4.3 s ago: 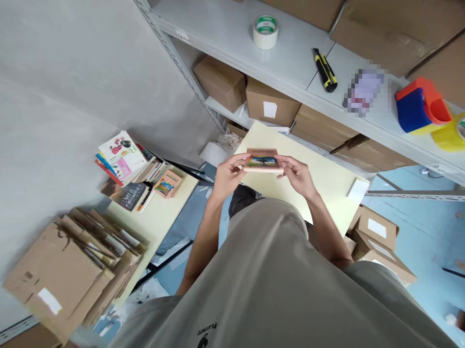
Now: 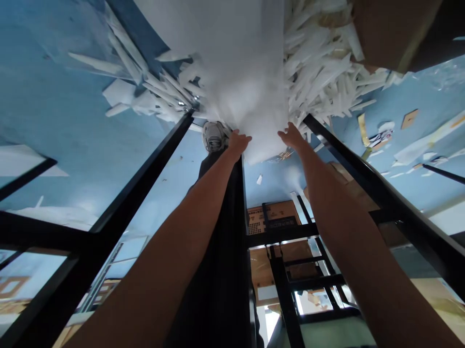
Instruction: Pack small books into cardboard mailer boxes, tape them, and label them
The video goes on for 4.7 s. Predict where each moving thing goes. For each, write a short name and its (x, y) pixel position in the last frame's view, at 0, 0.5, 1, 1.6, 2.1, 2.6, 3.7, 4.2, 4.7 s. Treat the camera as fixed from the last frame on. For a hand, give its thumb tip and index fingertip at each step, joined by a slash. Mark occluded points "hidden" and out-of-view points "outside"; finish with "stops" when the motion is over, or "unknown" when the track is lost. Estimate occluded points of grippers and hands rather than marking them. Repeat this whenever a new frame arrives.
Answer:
white foam wrapping sheet: (251, 92) (247, 82) hidden hidden hidden hidden (317, 339) outside outside
right hand: (277, 133)/(282, 124) (268, 135)/(275, 140) unknown

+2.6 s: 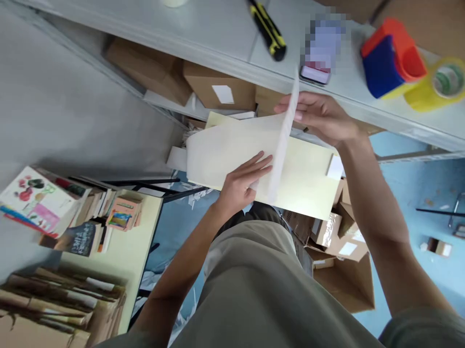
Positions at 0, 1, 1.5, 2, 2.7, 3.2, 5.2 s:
small pink book: (218, 141) (218, 141) (218, 141) (218, 141) (237, 128) (292, 177) (289, 174)
white foam wrapping sheet: (243, 153) (266, 177) (256, 174) (248, 171) (257, 176) (253, 172) (245, 168)
left hand: (255, 181)/(269, 172) (244, 176)/(237, 168) (234, 173)/(237, 167) (217, 156)/(215, 151) (233, 126)/(229, 129) (289, 172)/(284, 175) (285, 179)/(281, 177)
right hand: (291, 116)/(281, 109) (310, 187)/(313, 183) (252, 166)/(249, 169) (222, 154)/(223, 165) (225, 155)/(225, 163) unknown

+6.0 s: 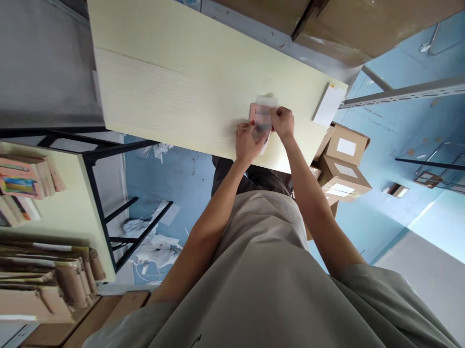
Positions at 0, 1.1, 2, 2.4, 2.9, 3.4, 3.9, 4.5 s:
small pink book: (261, 119) (241, 119) (236, 120) stops
left hand: (265, 131)/(257, 128) (237, 138)/(240, 147) (217, 127)/(223, 118) (238, 88)/(245, 88) unknown
right hand: (269, 106)/(270, 116) (241, 90)/(251, 97) (230, 124)/(231, 103) (244, 115)/(251, 75) unknown

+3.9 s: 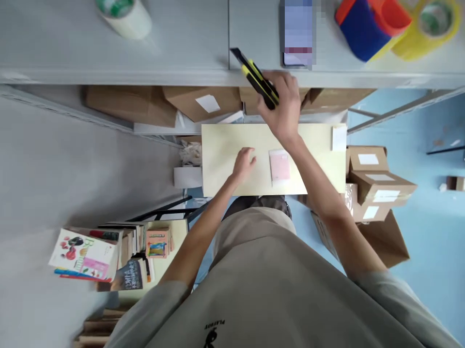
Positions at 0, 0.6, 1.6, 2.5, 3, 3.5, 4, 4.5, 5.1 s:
yellow and black utility knife: (256, 79) (287, 179) (269, 159) (269, 163) (269, 169) (271, 178) (273, 186) (274, 193) (278, 188)
left hand: (252, 156)/(256, 149) (275, 174)/(272, 160) (267, 167)/(266, 154) stops
right hand: (263, 93)/(258, 73) (281, 185)/(288, 173) (269, 163)/(272, 154) (268, 167)/(271, 158) (269, 174)/(272, 164) (272, 185)/(274, 172) (275, 194)/(275, 181) (277, 200)/(277, 189) (278, 194)/(282, 181)

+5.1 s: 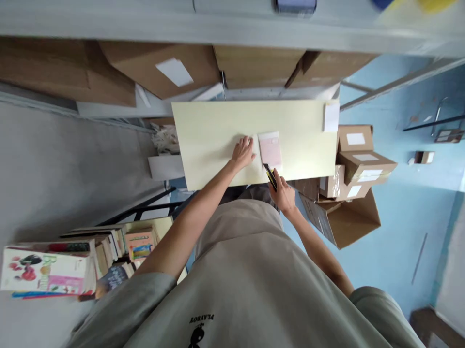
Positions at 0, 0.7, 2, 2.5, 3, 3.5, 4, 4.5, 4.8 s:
small pink book: (270, 152) (270, 152) (283, 144) (321, 125) (318, 117) (325, 128) (320, 124) (303, 130) (290, 137)
white foam wrapping sheet: (229, 160) (229, 160) (281, 143) (315, 125) (316, 114) (323, 128) (320, 121) (301, 130) (287, 136)
yellow and black utility knife: (270, 177) outside outside stops
left hand: (256, 154)/(253, 138) (243, 98)/(244, 61) (279, 145)/(270, 144) (320, 122)/(303, 140) (321, 136)/(319, 127) (321, 131)/(304, 140) (322, 136)/(309, 128) (297, 137)/(285, 136) (286, 147)/(272, 143)
right hand: (270, 183)/(273, 169) outside (289, 141)/(286, 140) (338, 123)/(320, 120) (330, 133)/(312, 140) (352, 118)/(331, 133) (338, 125)/(320, 141) (327, 130)/(316, 120) (313, 137)/(303, 132)

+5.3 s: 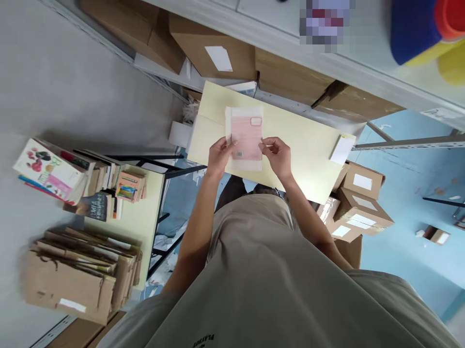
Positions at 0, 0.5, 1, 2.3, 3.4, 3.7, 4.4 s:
small pink book: (246, 138) (212, 114) stops
white foam wrapping sheet: (244, 138) (210, 113) (212, 108) (212, 112) stops
flattened cardboard mailer box: (69, 287) (69, 287) (69, 287) (90, 267) (26, 265) (150, 214) (248, 163)
left hand: (239, 140)/(236, 139) (202, 117)/(204, 117) (201, 115)/(205, 110) (91, 283)/(81, 280) outside (4, 334)/(47, 296) (195, 197)/(193, 187)
right hand: (259, 143)/(261, 143) (220, 123)/(219, 121) (214, 114)/(221, 115) (93, 275)/(110, 255) (57, 305)/(74, 274) (99, 278)/(121, 247) (272, 204)/(276, 195)

